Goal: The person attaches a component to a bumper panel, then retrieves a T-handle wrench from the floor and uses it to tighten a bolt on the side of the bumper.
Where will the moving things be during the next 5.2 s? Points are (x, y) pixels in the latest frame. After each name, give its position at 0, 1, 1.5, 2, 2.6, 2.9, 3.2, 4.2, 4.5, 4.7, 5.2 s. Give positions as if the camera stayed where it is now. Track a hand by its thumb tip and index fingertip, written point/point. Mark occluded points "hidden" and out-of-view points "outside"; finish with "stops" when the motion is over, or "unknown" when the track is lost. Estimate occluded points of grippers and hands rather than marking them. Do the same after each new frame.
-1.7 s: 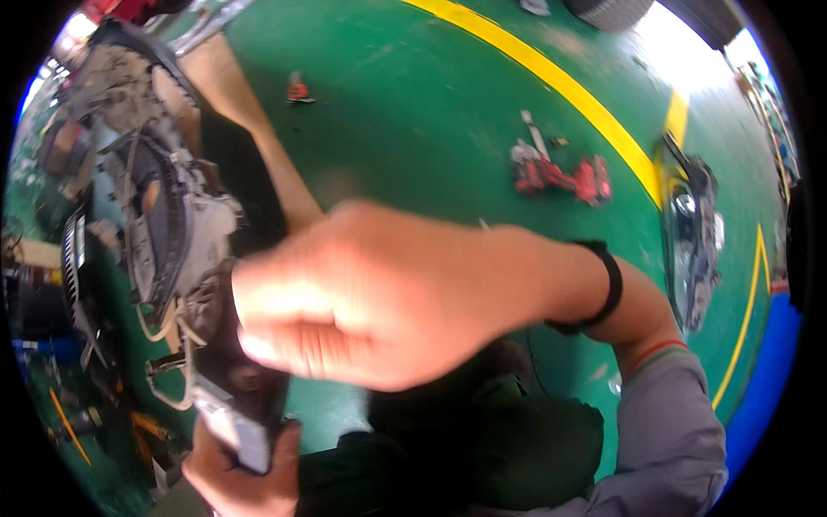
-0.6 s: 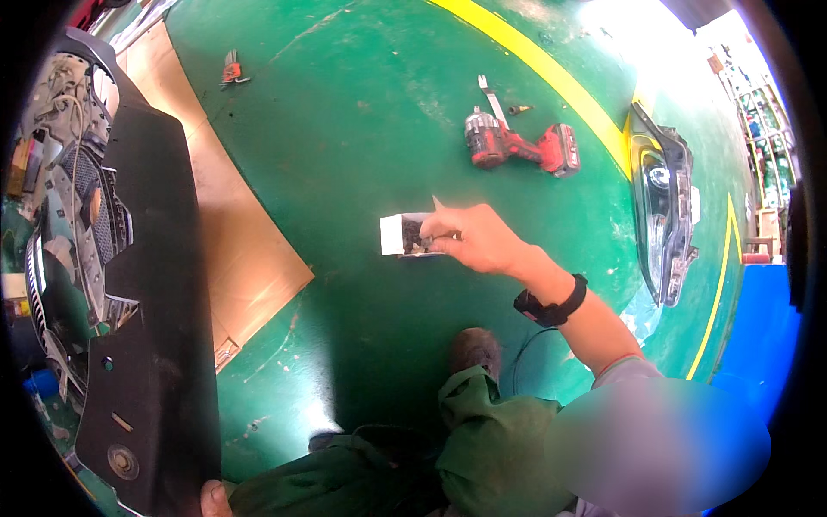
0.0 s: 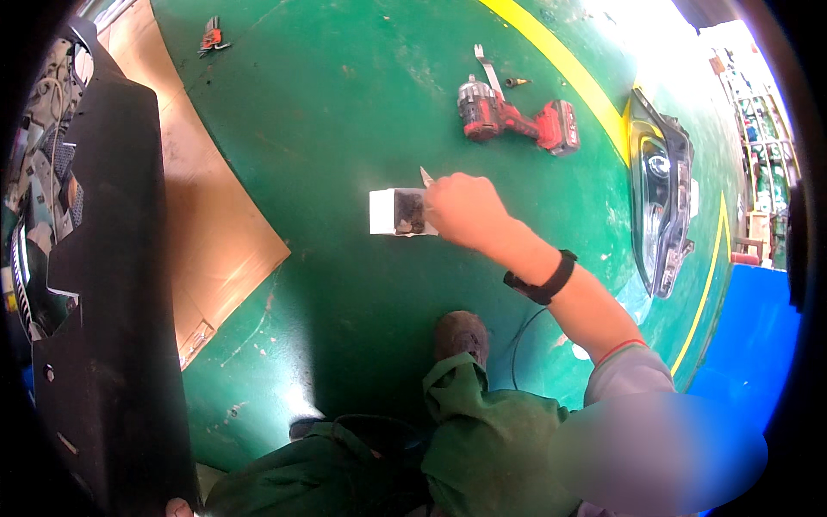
black car bumper with grille: (93, 220) (82, 229) (51, 240) hidden hidden hidden hidden hidden hidden hidden hidden
small metal bolt: hidden hidden (363, 286) (313, 329) (198, 424) (189, 443) (189, 439) hidden hidden hidden hidden
left hand: (161, 484)/(111, 462) (166, 485)/(123, 463) (165, 484)/(104, 453) (182, 469)/(114, 365) unknown
right hand: (436, 209)/(438, 204) (435, 204)/(433, 200) (373, 292)/(366, 282) (248, 410)/(183, 366) (203, 444)/(187, 415) (198, 446)/(151, 438) (216, 446)/(179, 446) outside/(159, 485) outside/(156, 496) outside/(158, 490) (165, 514)/(163, 486)

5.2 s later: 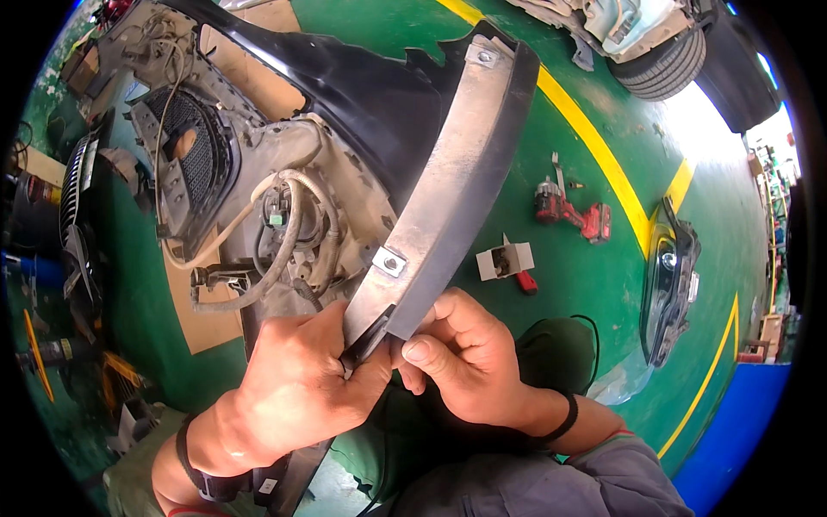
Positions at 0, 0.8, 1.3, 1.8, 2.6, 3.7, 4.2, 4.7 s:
black car bumper with grille: (256, 158) (212, 167) (203, 173) (199, 179) (199, 178) (194, 182) stops
left hand: (372, 347)/(360, 342) (404, 360)/(354, 352) (396, 357)/(355, 350) (394, 355)/(359, 350) (398, 354)/(363, 350) stops
right hand: (408, 347)/(408, 331) (413, 344)/(420, 318) (417, 339)/(414, 321) (442, 324)/(414, 349) (424, 342)/(435, 328) (425, 344)/(427, 329) (421, 343)/(425, 326) (420, 339)/(429, 326)

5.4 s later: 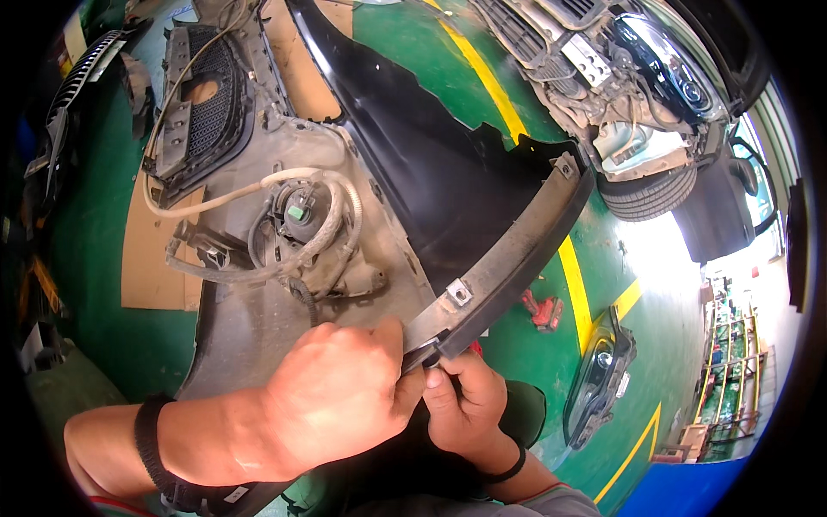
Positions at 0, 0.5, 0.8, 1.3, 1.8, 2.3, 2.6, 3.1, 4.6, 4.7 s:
black car bumper with grille: (269, 132) (267, 133) (272, 133) (274, 134) (278, 135) (276, 136) (277, 138) (290, 138) (406, 170) (405, 169)
left hand: (409, 372)/(377, 362) (394, 377)/(372, 361) (399, 374)/(375, 360) (394, 374)/(373, 361) (395, 373)/(373, 360) (392, 375)/(371, 363) (391, 375)/(370, 362) (399, 376)/(371, 362) (371, 359)/(335, 349) (369, 359)/(333, 350)
right hand: (423, 370)/(432, 356) (435, 365)/(430, 376) (418, 365)/(437, 354) (426, 367)/(430, 369) (416, 366)/(437, 360) (418, 367)/(429, 356) (411, 368)/(419, 354) (411, 366)/(428, 353) (367, 353)/(346, 373) (370, 353)/(352, 370)

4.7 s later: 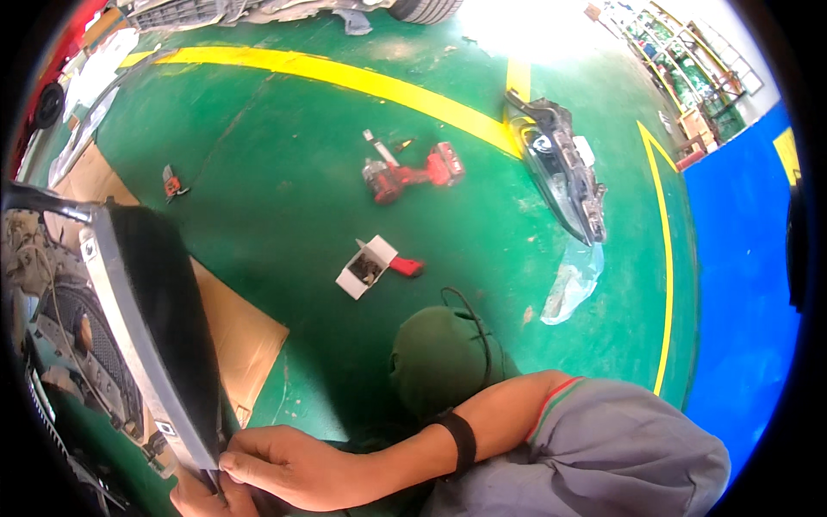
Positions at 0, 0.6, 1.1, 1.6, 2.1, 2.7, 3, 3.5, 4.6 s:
black car bumper with grille: (111, 332) (114, 322) (98, 346) (88, 370) (88, 382) (79, 379) (85, 355) (96, 289) (114, 310)
left hand: (226, 463)/(219, 467) (234, 469)/(224, 471) (245, 470)/(232, 473) (256, 470)/(235, 470) (260, 468)/(237, 469) (270, 465)/(202, 458) (253, 464)/(214, 479) (261, 492)/(218, 476) outside
right hand: (224, 459)/(244, 466) (250, 480)/(261, 463) (242, 459)/(259, 474) (250, 459)/(259, 454) (249, 451)/(257, 445) (271, 392)/(298, 418) (291, 409)/(320, 426) (287, 337)/(300, 356) (709, 44)/(705, 46)

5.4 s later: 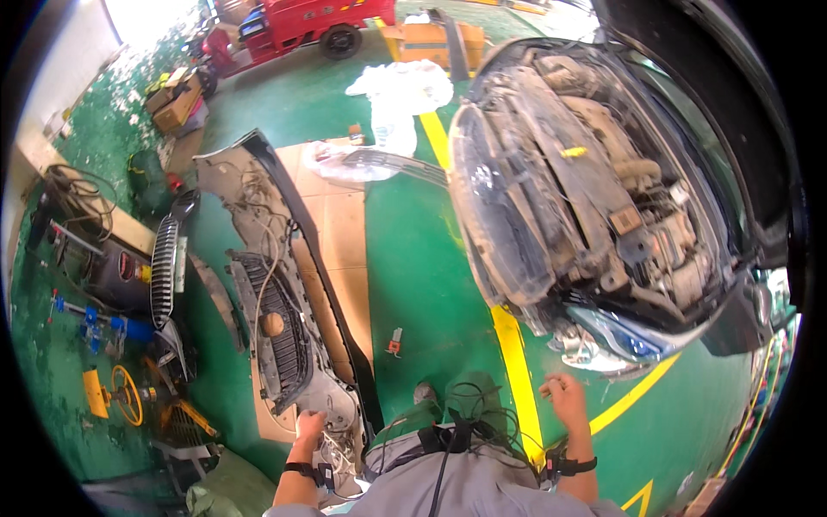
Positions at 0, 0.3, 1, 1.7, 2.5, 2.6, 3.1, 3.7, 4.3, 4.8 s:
metal T-handle wrench: hidden hidden hidden (355, 196) (332, 154) (326, 153) (306, 174) (302, 279) (300, 433) (316, 445)
left hand: (324, 415)/(320, 416) (328, 434)/(326, 434) (378, 365)/(379, 373) (373, 309)/(377, 317) (438, 262)/(447, 268) (432, 257)/(443, 263) (461, 283)/(466, 284) (538, 369)/(538, 363) (555, 390)/(554, 380) (548, 513)/(554, 506)
right hand: (553, 382)/(546, 378) (516, 270)/(511, 273) (385, 153)/(387, 154) (371, 198)/(372, 194) (345, 145)/(349, 142) (341, 140)/(346, 137) (319, 154)/(323, 150) (309, 258)/(313, 252) (309, 412)/(315, 409) (337, 442)/(346, 443)

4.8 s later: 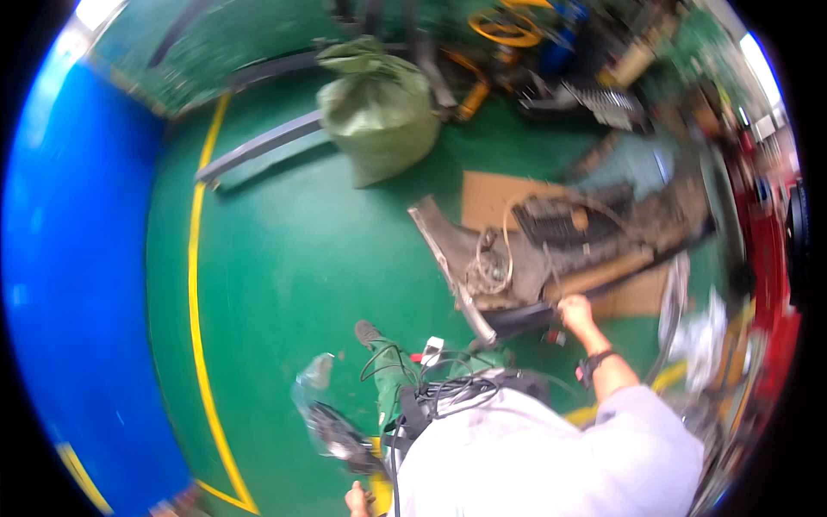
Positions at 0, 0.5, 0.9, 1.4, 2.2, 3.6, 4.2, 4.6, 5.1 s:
black car bumper with grille: (579, 243) (579, 243) (579, 243) (566, 250) (513, 275) (505, 276) (509, 273) stops
metal T-handle wrench: (556, 279) (523, 343) (474, 340) (418, 341) (398, 319) (409, 311) (404, 318) (400, 316) (397, 314)
left hand: (359, 480)/(365, 484) (212, 264)/(210, 267) (322, 194)/(324, 185) (427, 235)/(441, 227) (442, 284)/(459, 284) (448, 288)/(451, 278) stops
right hand: (561, 306)/(559, 314) (508, 374)/(502, 383) (452, 378)/(449, 378) (380, 357)/(378, 358) (366, 323)/(361, 323) (373, 322)/(377, 324) (357, 353)/(374, 340) (366, 339)/(368, 335) (355, 316)/(366, 345)

